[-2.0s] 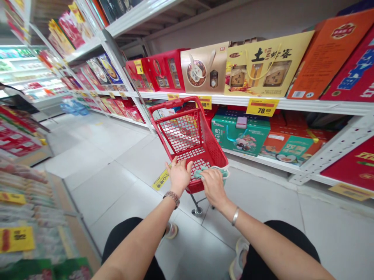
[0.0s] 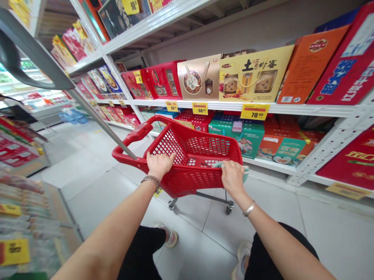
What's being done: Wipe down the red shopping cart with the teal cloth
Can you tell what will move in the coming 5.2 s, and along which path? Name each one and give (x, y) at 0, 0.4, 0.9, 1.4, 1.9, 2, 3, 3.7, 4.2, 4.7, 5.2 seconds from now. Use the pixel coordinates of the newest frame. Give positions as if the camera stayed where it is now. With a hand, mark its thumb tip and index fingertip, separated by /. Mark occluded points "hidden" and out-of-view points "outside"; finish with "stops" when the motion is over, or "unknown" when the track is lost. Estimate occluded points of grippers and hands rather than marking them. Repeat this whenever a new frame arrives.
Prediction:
red shopping cart: (190, 159) (190, 155) (191, 163) (189, 184) (180, 223) (175, 224) (169, 199) (164, 195) (163, 201) (163, 195) (175, 194)
teal cloth: (229, 166) (201, 164) (214, 164) (209, 178) (167, 237) (163, 236) (225, 187) (154, 202) (198, 206) (210, 216) (181, 248)
left hand: (174, 153)/(164, 161) (183, 152)/(174, 160) (202, 171)/(199, 166) (140, 199)/(148, 185) (116, 237)/(130, 212) (100, 244)/(112, 217) (158, 207)/(157, 204) (138, 193)/(144, 193) (139, 204)/(148, 201) (137, 185)/(144, 184) (174, 213)/(182, 207)
right hand: (224, 165)/(220, 165) (192, 167)/(186, 166) (212, 164)/(209, 163) (213, 179)/(209, 179) (169, 257)/(157, 237) (175, 253)/(164, 233) (229, 191)/(219, 183) (157, 214)/(150, 199) (205, 207)/(195, 196) (218, 215)/(207, 201) (185, 245)/(178, 227)

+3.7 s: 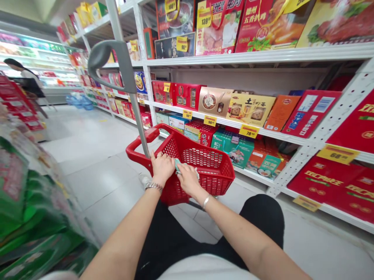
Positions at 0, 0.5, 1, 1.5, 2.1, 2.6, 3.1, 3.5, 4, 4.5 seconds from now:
red shopping cart: (187, 164) (186, 168) (184, 165) (193, 165) (194, 171) (194, 170) (191, 169) (191, 171) (190, 168) (197, 160)
teal cloth: (180, 166) (206, 177) (213, 185) (193, 198) (192, 216) (204, 204) (193, 206) (199, 201) (206, 165) (195, 172)
left hand: (173, 157)/(172, 161) (175, 162)/(175, 165) (170, 154)/(171, 157) (190, 177)/(195, 176) (182, 184)/(184, 178) (177, 183)/(181, 176) (171, 180)/(170, 171) (182, 190)/(179, 182) (180, 184)/(179, 180) (183, 177)/(181, 175)
right hand: (181, 174)/(177, 164) (211, 178)/(205, 171) (219, 184)/(212, 176) (197, 196)/(192, 186) (196, 216)/(185, 211) (212, 209)/(198, 203) (199, 211)/(188, 204) (208, 201)/(196, 200) (211, 170)/(204, 171) (202, 179)/(191, 176)

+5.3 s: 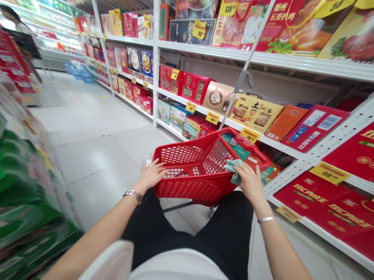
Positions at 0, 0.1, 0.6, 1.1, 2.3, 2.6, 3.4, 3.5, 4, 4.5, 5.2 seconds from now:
red shopping cart: (202, 167) (203, 168) (199, 164) (194, 157) (193, 159) (189, 158) (193, 159) (194, 159) (191, 166) stops
teal cloth: (234, 168) (242, 165) (212, 172) (197, 173) (220, 180) (221, 195) (233, 177) (227, 175) (209, 152) (193, 177) (204, 169)
left hand: (165, 169)/(167, 170) (165, 169)/(167, 171) (170, 172)/(169, 177) (189, 189)/(185, 188) (199, 176)/(197, 170) (207, 183)/(209, 172) (191, 153)/(181, 145) (192, 154)/(182, 145) (187, 156)/(180, 151) (186, 157)/(180, 150) (185, 158)/(177, 152)
right hand: (244, 177)/(232, 168) (250, 175)/(238, 166) (210, 178)/(199, 173) (203, 179)/(194, 176) (223, 184)/(216, 181) (211, 189)/(206, 181) (229, 177)/(224, 171) (220, 175)/(214, 169) (220, 150)/(220, 144) (193, 176)/(192, 163) (206, 168)/(203, 168)

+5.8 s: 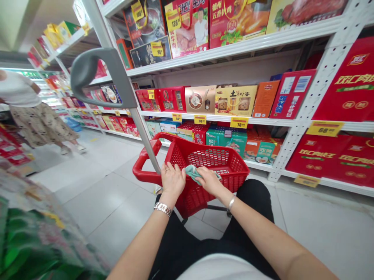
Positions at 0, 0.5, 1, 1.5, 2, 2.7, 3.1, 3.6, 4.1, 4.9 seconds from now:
red shopping cart: (193, 171) (196, 173) (202, 174) (203, 171) (204, 170) (210, 173) (208, 172) (207, 169) (205, 166) (204, 161)
teal cloth: (194, 173) (245, 167) (246, 166) (198, 169) (179, 170) (185, 165) (185, 163) (181, 150) (186, 139) (199, 141)
left hand: (183, 169)/(175, 165) (190, 172)/(185, 165) (160, 157)/(158, 149) (160, 156)/(158, 148) (161, 157)/(160, 151) (170, 161)/(167, 153) (170, 163)/(167, 155) (167, 169)/(165, 157) (166, 169)/(164, 152) (164, 157)/(165, 144)
right hand: (197, 178)/(194, 175) (246, 167)/(243, 167) (250, 167)/(246, 165) (203, 173)/(198, 170) (179, 172)/(174, 170) (185, 167)/(179, 165) (182, 155)/(179, 156) (181, 144)/(178, 146) (190, 137)/(186, 136) (201, 140)/(198, 138)

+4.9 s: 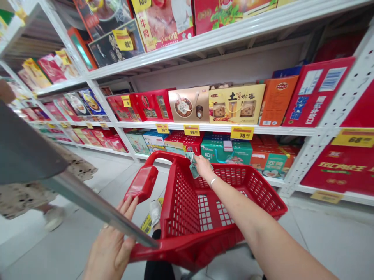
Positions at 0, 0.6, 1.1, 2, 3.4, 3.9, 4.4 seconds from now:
red shopping cart: (206, 208) (215, 192) (230, 187) (216, 180) (226, 185) (232, 189) (231, 191)
teal cloth: (193, 165) (234, 163) (275, 172) (208, 152) (274, 173) (299, 196) (311, 209)
left hand: (130, 236)/(135, 202) (157, 189)/(161, 172) (171, 176)/(176, 162) (171, 178)/(174, 163) (172, 178)/(175, 161) (182, 181)/(181, 166) (182, 184)/(180, 170)
right hand: (196, 163)/(192, 159) (238, 163)/(232, 158) (278, 171)/(273, 165) (211, 148)/(209, 145) (273, 167)/(276, 166) (306, 192)/(306, 194) (328, 215)/(324, 218)

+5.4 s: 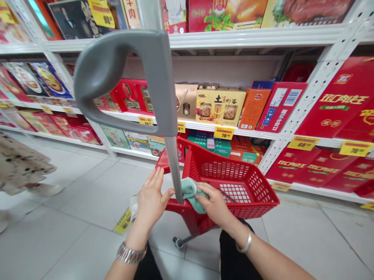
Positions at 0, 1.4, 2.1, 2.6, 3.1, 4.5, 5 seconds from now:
red shopping cart: (213, 185) (210, 185) (200, 185) (194, 181) (185, 175) (174, 179) (173, 179)
teal cloth: (193, 193) (181, 177) (227, 192) (235, 193) (197, 193) (213, 204) (205, 167)
left hand: (173, 188)/(165, 169) (168, 182)/(162, 168) (148, 178)/(150, 170) (176, 200)/(177, 195) (186, 186)/(180, 179) (174, 195)/(170, 189) (169, 197)/(168, 191)
right hand: (197, 192)/(189, 186) (179, 181)/(172, 182) (233, 201)/(222, 193) (241, 202)/(231, 196) (201, 201)/(193, 191) (215, 213)/(209, 209) (211, 175)/(203, 169)

